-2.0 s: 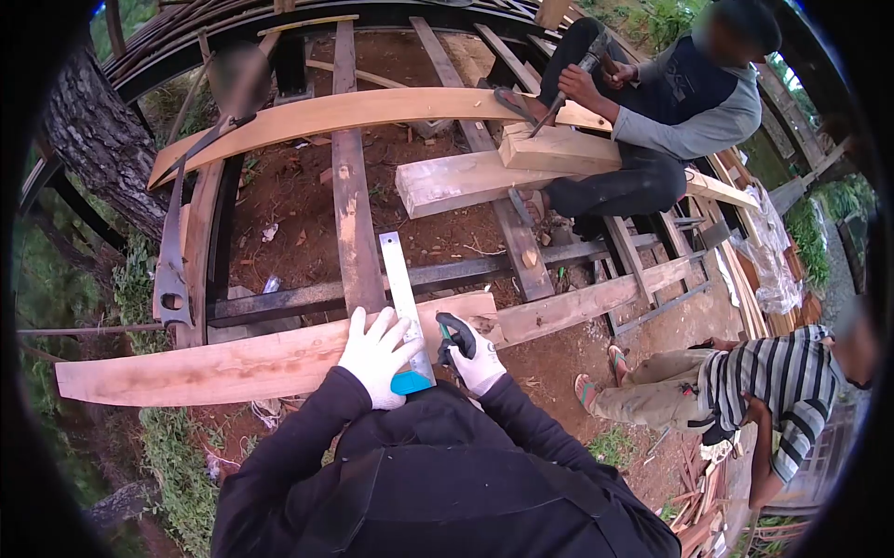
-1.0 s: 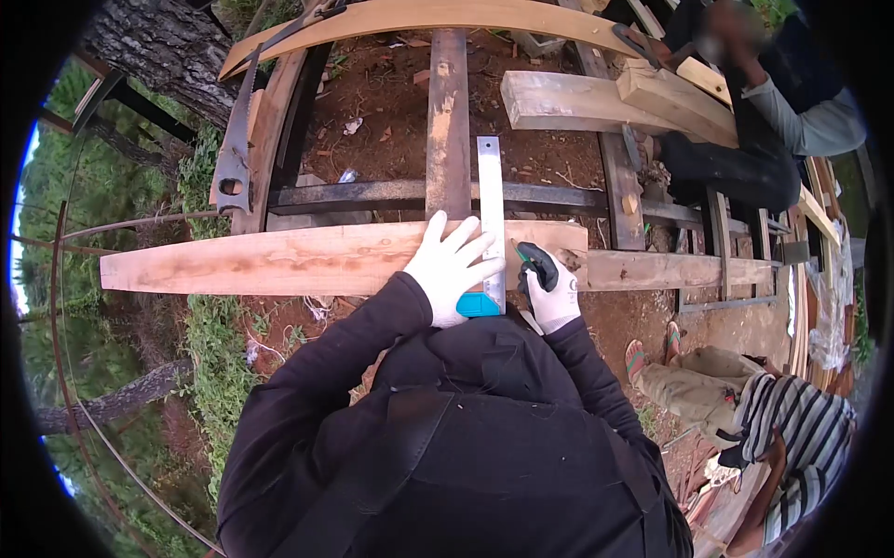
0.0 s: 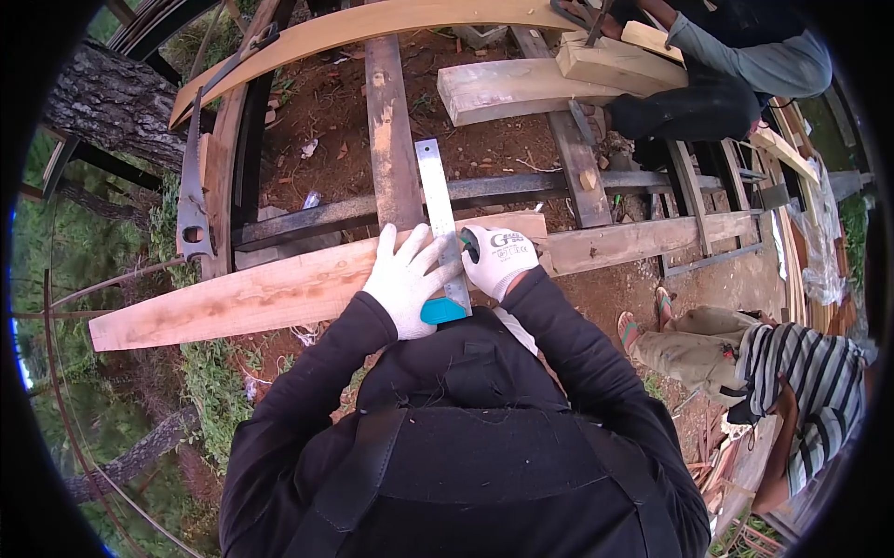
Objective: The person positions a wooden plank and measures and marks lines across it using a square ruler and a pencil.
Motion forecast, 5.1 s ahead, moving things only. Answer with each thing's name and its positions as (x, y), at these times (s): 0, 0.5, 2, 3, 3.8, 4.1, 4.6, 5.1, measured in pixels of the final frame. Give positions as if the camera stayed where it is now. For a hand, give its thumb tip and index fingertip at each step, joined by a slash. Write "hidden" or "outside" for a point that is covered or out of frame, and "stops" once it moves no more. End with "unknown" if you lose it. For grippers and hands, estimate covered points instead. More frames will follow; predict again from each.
pinkish wooden plank: (307, 287) (307, 287) (307, 287) (298, 271) (292, 273) (280, 288) stops
steel square ruler with teal handle: (443, 234) (442, 232) (446, 232) (598, 298) (602, 305) (602, 323) (574, 281) (568, 287)
left hand: (445, 312)/(458, 263) (446, 316)/(454, 263) (438, 313)/(459, 257) (428, 304)/(422, 226) (431, 295)/(418, 219) (423, 317)/(397, 231) (424, 319)/(408, 235) (426, 322)/(413, 241)
right hand: (464, 253)/(469, 238) (468, 262)/(469, 236) (506, 316)/(497, 308) (579, 361)/(570, 361) (580, 363)/(571, 362) (577, 380)/(570, 376) (565, 357)/(557, 353) (560, 361)/(552, 354)

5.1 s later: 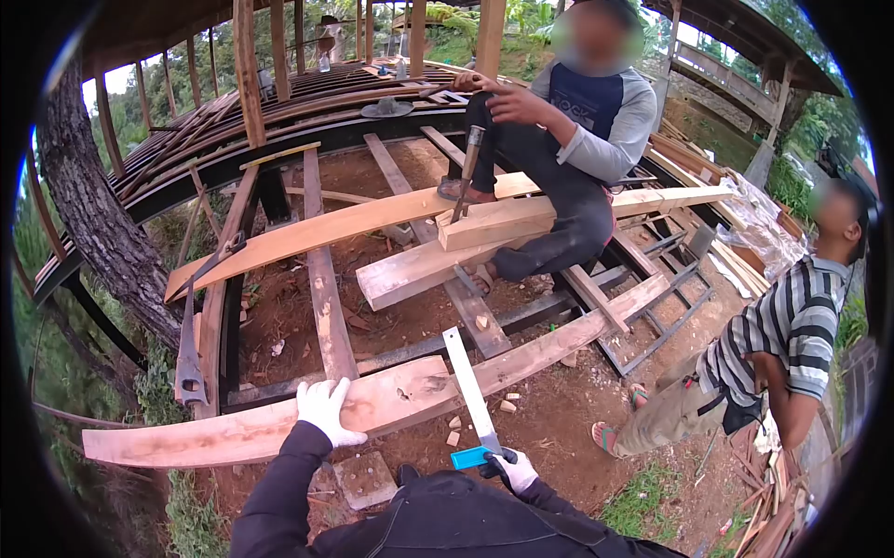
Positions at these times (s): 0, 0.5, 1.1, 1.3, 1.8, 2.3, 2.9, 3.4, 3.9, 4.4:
pinkish wooden plank: (263, 428) (266, 428) (261, 421) (263, 415) (246, 408) (252, 405) (375, 372) stops
steel square ruler with teal handle: (474, 398) (454, 398) (387, 374) (377, 372) (369, 375) (365, 372) (361, 371) (374, 368) (382, 368) (384, 365)
green pencil: hidden hidden hidden hidden (430, 352) (420, 336) stops
left hand: (364, 438)/(344, 381) (356, 405)/(341, 380) (309, 388)/(297, 369) (318, 386)/(301, 366) (326, 385)/(316, 372) (323, 382)/(317, 373) (329, 379)/(317, 363) (361, 383)/(357, 360) (369, 385)/(360, 362) (375, 361)/(368, 359)
right hand: (488, 455)/(482, 454) (503, 415)/(501, 409) (440, 359)/(436, 360) (424, 353)/(422, 356) (419, 367)/(427, 344) (402, 378)/(415, 340) (402, 377)/(410, 343) (395, 377)/(408, 346) (407, 368)/(414, 345) (401, 373)/(411, 346)

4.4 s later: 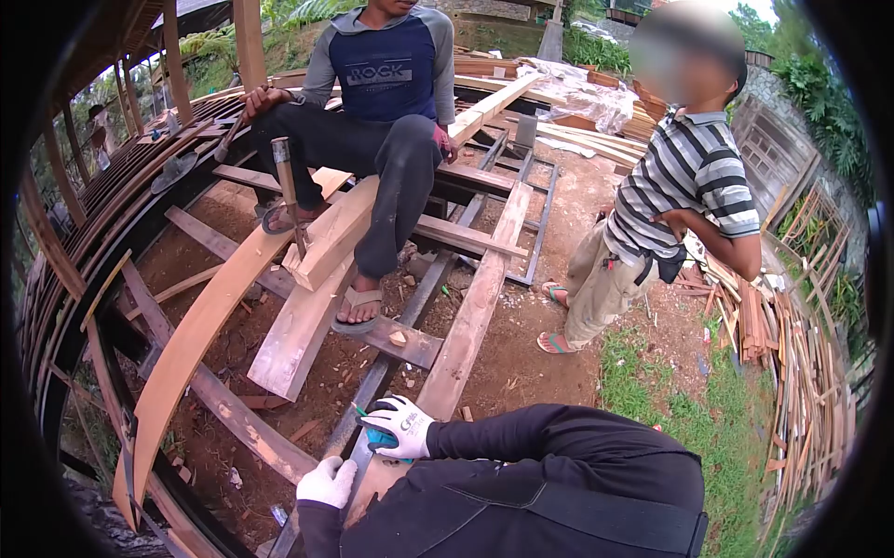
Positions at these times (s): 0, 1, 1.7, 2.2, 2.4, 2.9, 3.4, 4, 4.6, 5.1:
left hand: (351, 464)/(339, 463) (335, 448)/(337, 444) stops

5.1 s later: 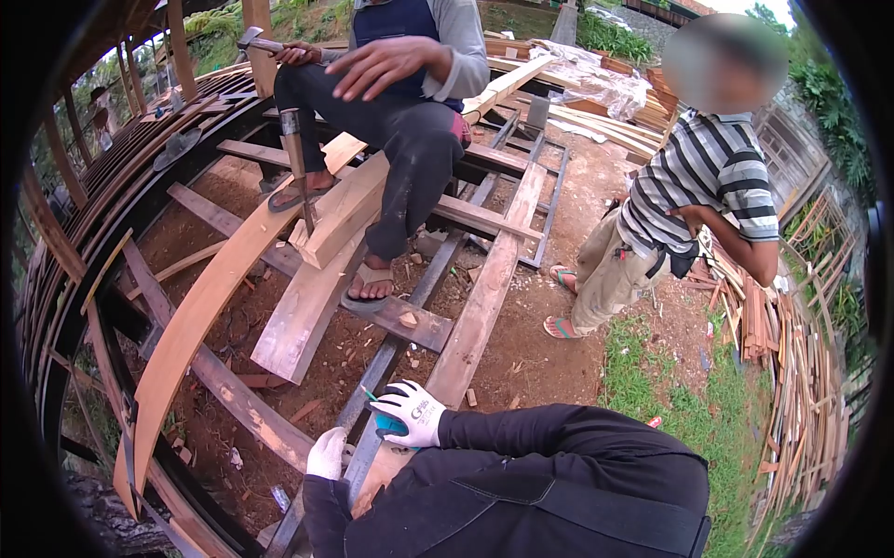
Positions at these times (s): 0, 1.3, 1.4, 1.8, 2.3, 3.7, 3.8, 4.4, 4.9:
steel square ruler with teal handle: (365, 453) (365, 452) (364, 452) (365, 453) (363, 457) (349, 487) (348, 488) (347, 491) (345, 496)
left hand: (339, 433)/(342, 430) (339, 432)/(343, 429) (339, 432)/(343, 428) (339, 432)/(343, 429) (337, 434)/(340, 432) (323, 537)/(312, 535) (323, 537)/(312, 535) (320, 538)/(312, 536) (315, 539)/(312, 538)

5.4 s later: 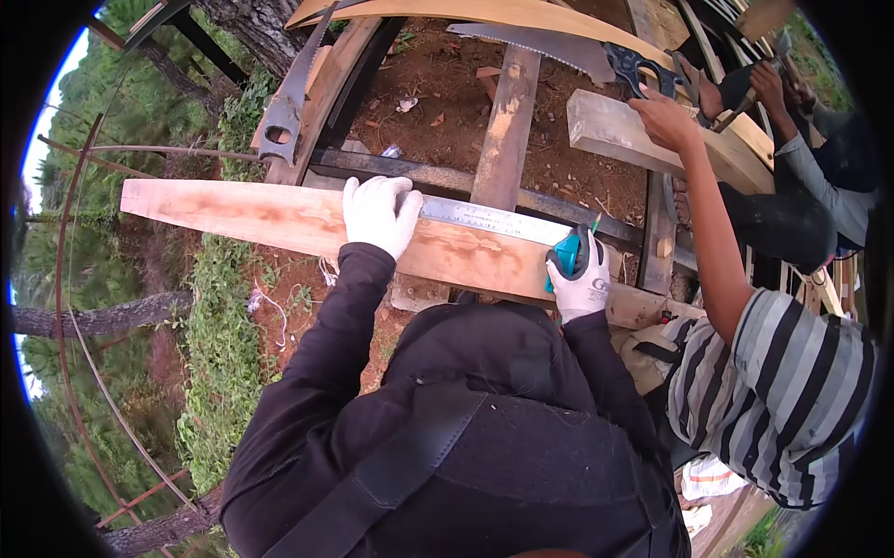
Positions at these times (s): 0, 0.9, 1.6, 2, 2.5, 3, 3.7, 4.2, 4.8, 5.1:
steel square ruler with teal handle: (486, 219) (492, 221) (498, 221) (498, 220) (491, 221) (488, 219) (410, 209) (413, 211) (463, 213) (493, 214)
green pencil: (594, 226) (590, 224) (590, 224) (589, 222) (594, 226) (603, 197) (404, 187) (396, 184) (498, 126) (653, 228)
left hand: (418, 198)/(407, 188) (415, 192)/(407, 190) (483, 245)/(484, 222) (497, 268)/(506, 237) (496, 265)/(501, 235) (493, 256)/(498, 234) (484, 257)/(476, 255) (485, 254)/(481, 245) (483, 253)/(483, 235) (498, 252)/(503, 234)
right hand: (550, 260)/(586, 226) (548, 264)/(582, 227) (549, 262)/(582, 228) (548, 260)/(581, 225) (559, 255)/(587, 223) (595, 203)/(595, 169) (406, 193)/(393, 189) (399, 188)/(390, 190) (485, 130)/(473, 119) (645, 226)/(647, 208)

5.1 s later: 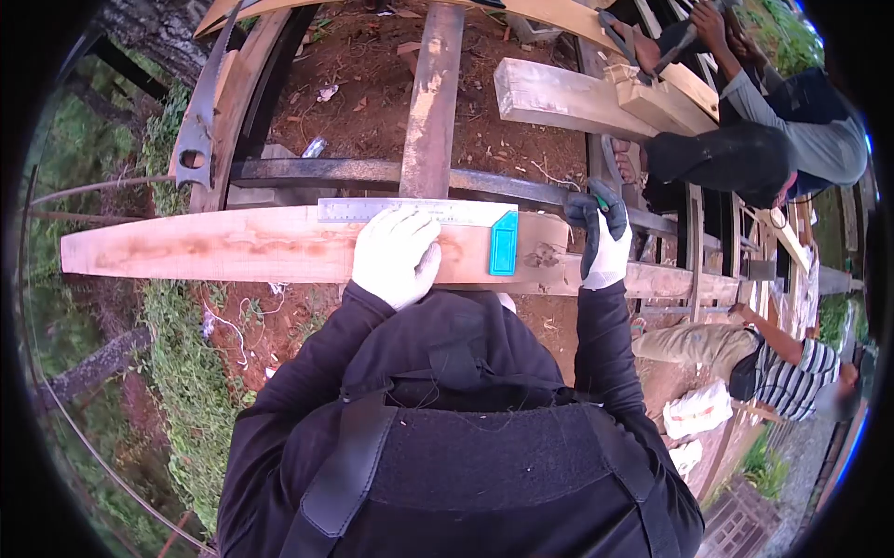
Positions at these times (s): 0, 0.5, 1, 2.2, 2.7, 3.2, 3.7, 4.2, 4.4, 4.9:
steel square ruler with teal handle: (426, 211) (431, 212) (442, 217) (410, 324) (292, 229) (298, 222) (303, 228) stops
green pencil: (601, 202) (552, 227) hidden hidden hidden hidden hidden hidden hidden hidden
left hand: (437, 250)/(440, 231) (435, 254)/(439, 231) (259, 209)/(254, 200) (291, 237)/(287, 204) (281, 251)/(281, 221) (280, 261)/(288, 240) (286, 270)/(302, 240) (288, 272)/(306, 237) (290, 280)/(306, 234) (284, 301)/(306, 245)
right hand: (592, 201)/(592, 182) (501, 256)/(537, 225) (508, 250)/(550, 222) (408, 414)/(419, 402) (302, 296)/(306, 281) (303, 286)/(299, 278) (302, 289)/(297, 280) (302, 298)/(295, 288) stops

